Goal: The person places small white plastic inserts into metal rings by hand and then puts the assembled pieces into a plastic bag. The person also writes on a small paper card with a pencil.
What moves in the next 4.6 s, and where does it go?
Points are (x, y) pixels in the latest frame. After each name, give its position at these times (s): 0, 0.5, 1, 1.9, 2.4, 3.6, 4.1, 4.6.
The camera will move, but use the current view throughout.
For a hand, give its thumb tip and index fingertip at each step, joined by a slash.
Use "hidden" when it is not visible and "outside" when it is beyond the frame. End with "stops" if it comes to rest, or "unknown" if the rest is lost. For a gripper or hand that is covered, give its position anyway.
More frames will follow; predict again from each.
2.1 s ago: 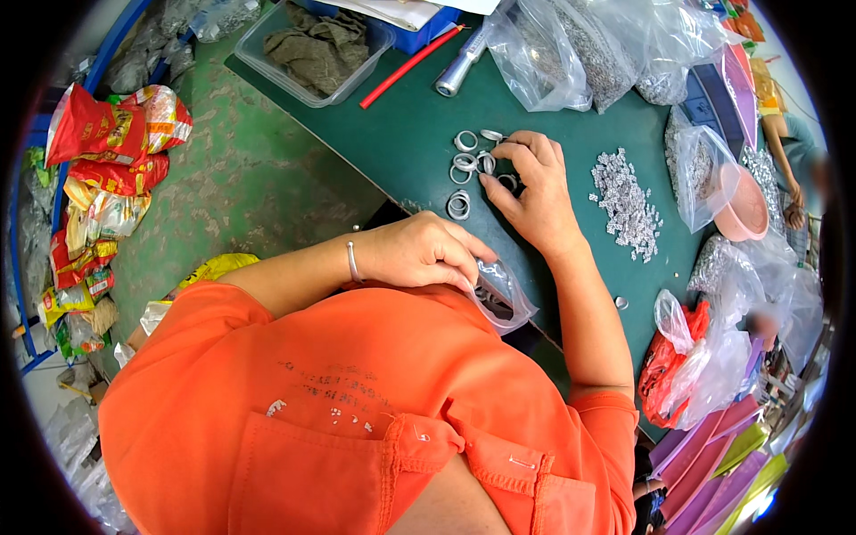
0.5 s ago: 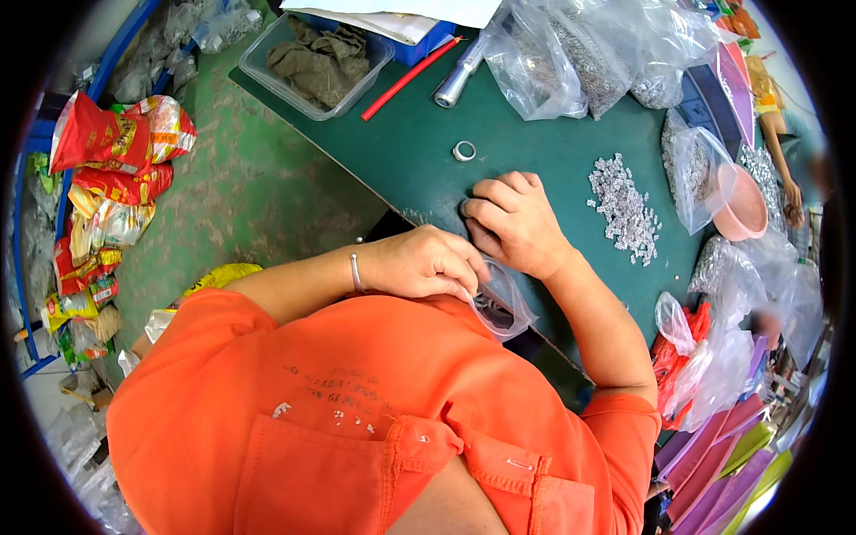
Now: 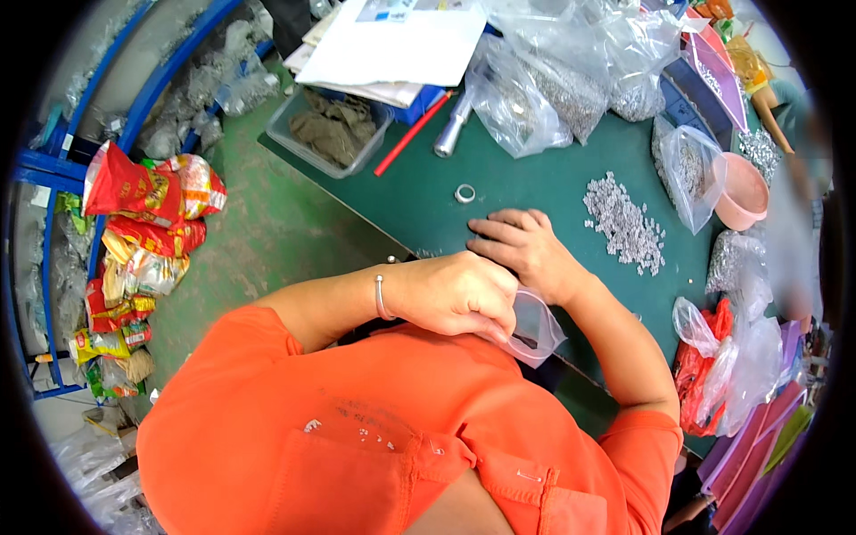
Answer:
clear zip plastic bag: (530, 329) (619, 192) (575, 154) (558, 132) (572, 137) stops
bunch of metal rings: (509, 237) (560, 203) (541, 186) (534, 168) (537, 187) stops
single metal ring: (464, 194) (464, 194) (464, 194) (464, 194) hidden (460, 53) (585, 153) hidden
left hand: (496, 340)/(502, 337) (608, 166)/(623, 149) (546, 167)/(547, 152) (541, 103)/(548, 92) (484, 193)/(480, 155) (461, 47)/(449, 33) (576, 143)/(579, 128) outside
right hand: (491, 275)/(475, 245) (523, 256)/(531, 247) (524, 244)/(545, 256) (551, 263)/(565, 243) (560, 271)/(569, 259) (564, 158)/(577, 129) (577, 170)/(600, 132) (597, 163)/(598, 143)

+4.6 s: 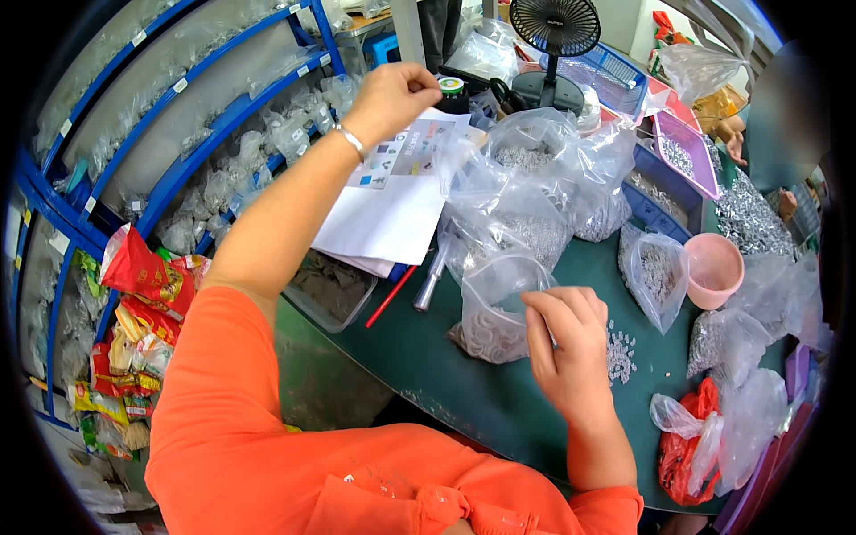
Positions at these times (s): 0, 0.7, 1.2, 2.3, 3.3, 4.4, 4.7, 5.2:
left hand: (436, 96)/(431, 91) (458, 80)/(446, 78) (459, 104)/(457, 97) (432, 78)/(427, 80) unknown
right hand: (535, 316)/(533, 302) (574, 380)/(579, 373) (580, 377)/(584, 366) (579, 381)/(584, 366) unknown

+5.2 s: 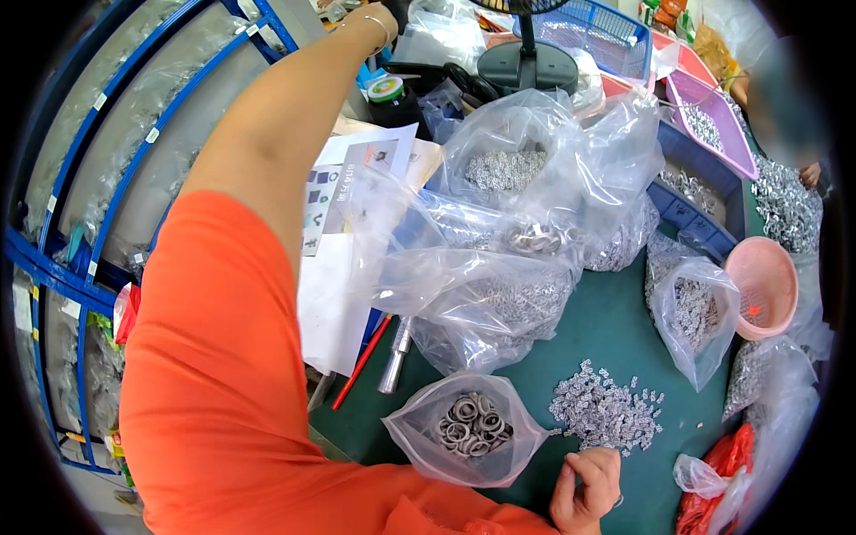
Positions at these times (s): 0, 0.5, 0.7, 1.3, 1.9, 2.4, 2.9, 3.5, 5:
small white paper card: hidden (465, 328) (465, 530) (487, 488) (522, 486) stops
red pencil: (362, 360) (362, 360) (362, 360) (376, 359) (478, 519) (583, 533) (564, 523) (549, 525) (566, 527)
left hand: (378, 32)/(376, 27) (372, 252)/(399, 247) (416, 531)/(428, 531) (360, 392)/(355, 361) (476, 505)/(487, 488) (472, 513)/(508, 486) (474, 497)/(499, 488) (478, 498)/(495, 488) (495, 482)/(500, 463)
right hand: (569, 463)/(573, 457) (565, 480)/(571, 459) (489, 516)/(505, 464) (498, 491)/(493, 484) (473, 502)/(463, 485) (574, 506)/(574, 511) (540, 485)/(546, 498) (527, 485)/(536, 499) (556, 485)/(559, 478)

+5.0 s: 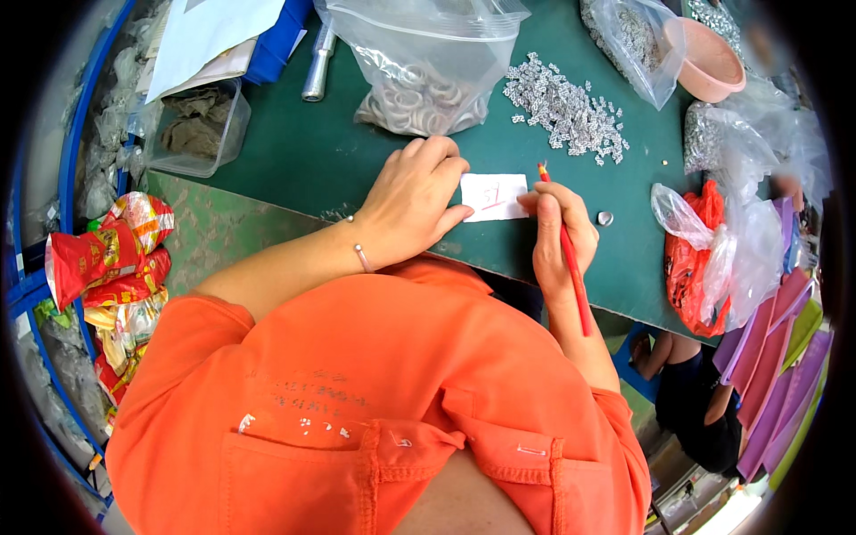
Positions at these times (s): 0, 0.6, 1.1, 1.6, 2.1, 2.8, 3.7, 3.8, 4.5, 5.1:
clear zip plastic bag: (425, 64) (425, 64) (423, 81) (432, 61) (427, 73) (408, 120) (424, 133) (428, 130) (386, 130) (375, 148)
bunch of metal rings: (417, 99) (417, 99) (413, 119) (409, 117) (426, 123) (398, 146) hidden hidden hidden hidden
small white paper card: (494, 197) (601, 55) (434, 84) (439, 104) (449, 110) (418, 138) hidden hidden (404, 170) (403, 170)
red pencil: (567, 249) (749, 282) (433, 121) outside (667, 131) (662, 117) (191, 420) (187, 436) (736, 198) (681, 151)
left hand: (462, 207)/(463, 176) (444, 99)/outside (396, 39)/(377, 18) (384, 21)/(365, 2) (318, 33)/(315, 5) (329, 94)/(316, 90) (439, 149)/(442, 98) (441, 153)/(446, 94) (369, 149)/(380, 131) (377, 165)/(368, 130)
right hand: (537, 195)/(538, 186) (626, 71)/(624, 55) (496, 48)/(490, 56) (475, 9)/outside (500, 51)/(537, 34) (496, 108)/(512, 98) (481, 122)/(477, 130) (481, 122)/(478, 131) (683, 183)/(677, 199) (620, 126)/(626, 109)

